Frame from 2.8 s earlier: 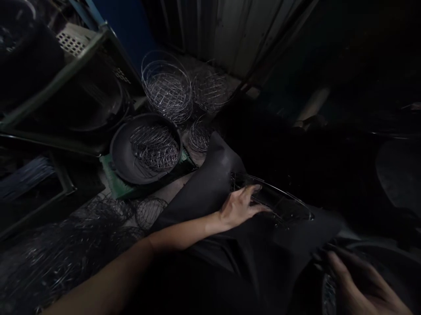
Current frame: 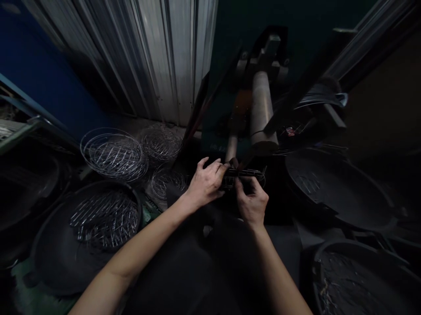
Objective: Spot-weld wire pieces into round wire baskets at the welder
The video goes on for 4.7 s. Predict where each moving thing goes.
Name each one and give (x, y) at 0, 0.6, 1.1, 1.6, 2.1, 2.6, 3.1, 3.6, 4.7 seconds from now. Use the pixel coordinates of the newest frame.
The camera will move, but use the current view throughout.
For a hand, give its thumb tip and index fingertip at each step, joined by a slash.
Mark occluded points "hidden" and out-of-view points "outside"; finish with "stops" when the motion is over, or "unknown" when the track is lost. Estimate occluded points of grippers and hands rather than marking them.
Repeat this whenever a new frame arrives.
round wire basket: (239, 179) (239, 177) (240, 239) (238, 239) (243, 231) (247, 219) (239, 204) (241, 194) (240, 179)
short bent wire piece: hidden hidden hidden hidden hidden (283, 240) (244, 199) (243, 189) (239, 175)
left hand: (222, 188)/(229, 166) (221, 187)/(228, 165) (246, 256)/(259, 221) (222, 250)/(220, 211) (221, 233)/(227, 209) (229, 223)/(241, 202) (222, 210)/(232, 191) (220, 199)/(227, 181) (220, 185)/(225, 169)
right hand: (237, 180)/(237, 182) (249, 195)/(251, 188) (319, 304)/(314, 300) unknown

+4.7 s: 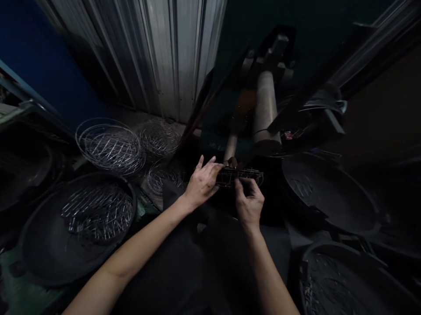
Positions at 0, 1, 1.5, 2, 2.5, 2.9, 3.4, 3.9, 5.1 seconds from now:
round wire basket: (238, 178) (232, 231) (233, 233) (238, 234) (238, 217) (239, 216) (239, 206) (239, 191) (238, 180)
short bent wire piece: hidden hidden hidden hidden hidden (265, 242) (243, 202) (240, 188) (238, 176)
left hand: (218, 183)/(224, 167) (236, 236)/(249, 216) (215, 239)/(222, 203) (217, 231)/(224, 209) (229, 227)/(232, 201) (226, 219)/(236, 202) (222, 210)/(231, 193) (219, 197)/(228, 181) (219, 185)/(225, 170)
right hand: (236, 180)/(235, 183) (311, 283)/(316, 290) unknown

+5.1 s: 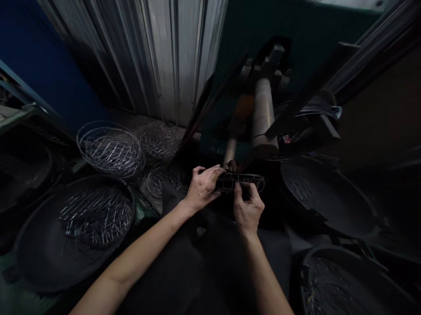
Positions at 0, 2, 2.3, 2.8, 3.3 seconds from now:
round wire basket: (238, 183) (234, 236) (236, 237) (242, 221) (238, 196)
short bent wire piece: hidden hidden (292, 278) (247, 215) (238, 191)
left hand: (219, 188)/(225, 173) (214, 234)/(221, 205) (218, 234)/(225, 214) (223, 223)/(233, 205) (218, 200)/(224, 184)

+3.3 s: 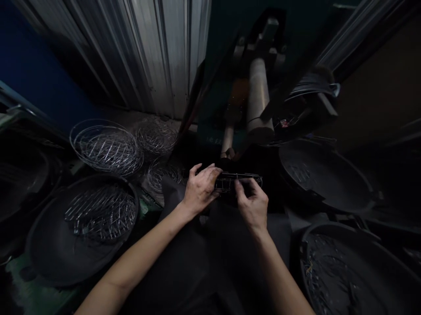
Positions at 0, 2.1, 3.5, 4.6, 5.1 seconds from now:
round wire basket: (237, 182) (235, 224) (237, 174) (236, 179) (236, 233)
left hand: (218, 188)/(223, 172) (216, 232)/(216, 195) (216, 180)/(226, 164) (217, 181)/(225, 164) (226, 239)/(232, 201)
right hand: (236, 181)/(236, 186) (317, 283)/(325, 294) (234, 177)/(234, 180) (295, 216)/(295, 211) unknown

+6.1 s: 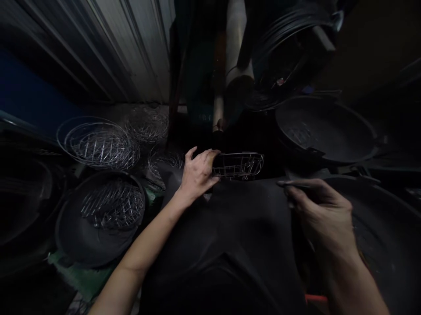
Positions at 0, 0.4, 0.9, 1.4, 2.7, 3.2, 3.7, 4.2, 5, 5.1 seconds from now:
round wire basket: (236, 165) (231, 160) (233, 157) (229, 150) (227, 138) (237, 193) (233, 187) (236, 193) (236, 182) (237, 175)
short bent wire piece: (282, 183) (281, 198) (239, 158) (229, 146) hidden hidden hidden hidden hidden hidden
short bent wire piece: hidden hidden hidden hidden hidden hidden hidden (297, 206) (234, 176) (234, 170)
left hand: (217, 174)/(220, 153) (214, 167)/(217, 148) (218, 165)/(224, 146) (212, 160)/(217, 142) (207, 148)/(213, 130) (226, 198)/(231, 168) (217, 200)/(216, 165) (224, 206)/(234, 171) (215, 186)/(227, 166) (213, 179)/(227, 159)
right hand: (285, 187)/(286, 186) (281, 199)/(277, 202) (240, 160)/(239, 165) (229, 150)/(229, 155) (242, 148)/(244, 142) unknown

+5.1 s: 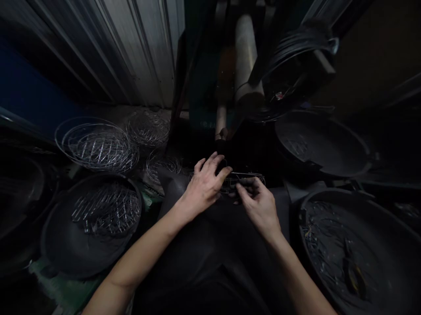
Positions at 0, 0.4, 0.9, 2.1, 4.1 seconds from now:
round wire basket: (239, 185) (234, 167) (229, 155) (231, 146) (189, 206)
short bent wire piece: (237, 179) (233, 159) (228, 150) (227, 144) hidden
left hand: (215, 188)/(230, 169) (213, 173)/(222, 153) (211, 163)/(219, 141) (212, 155)/(219, 135) (160, 181)/(169, 189)
right hand: (236, 182)/(238, 184) (232, 163)/(234, 169) (227, 155)/(229, 159) (229, 150)/(230, 151) unknown

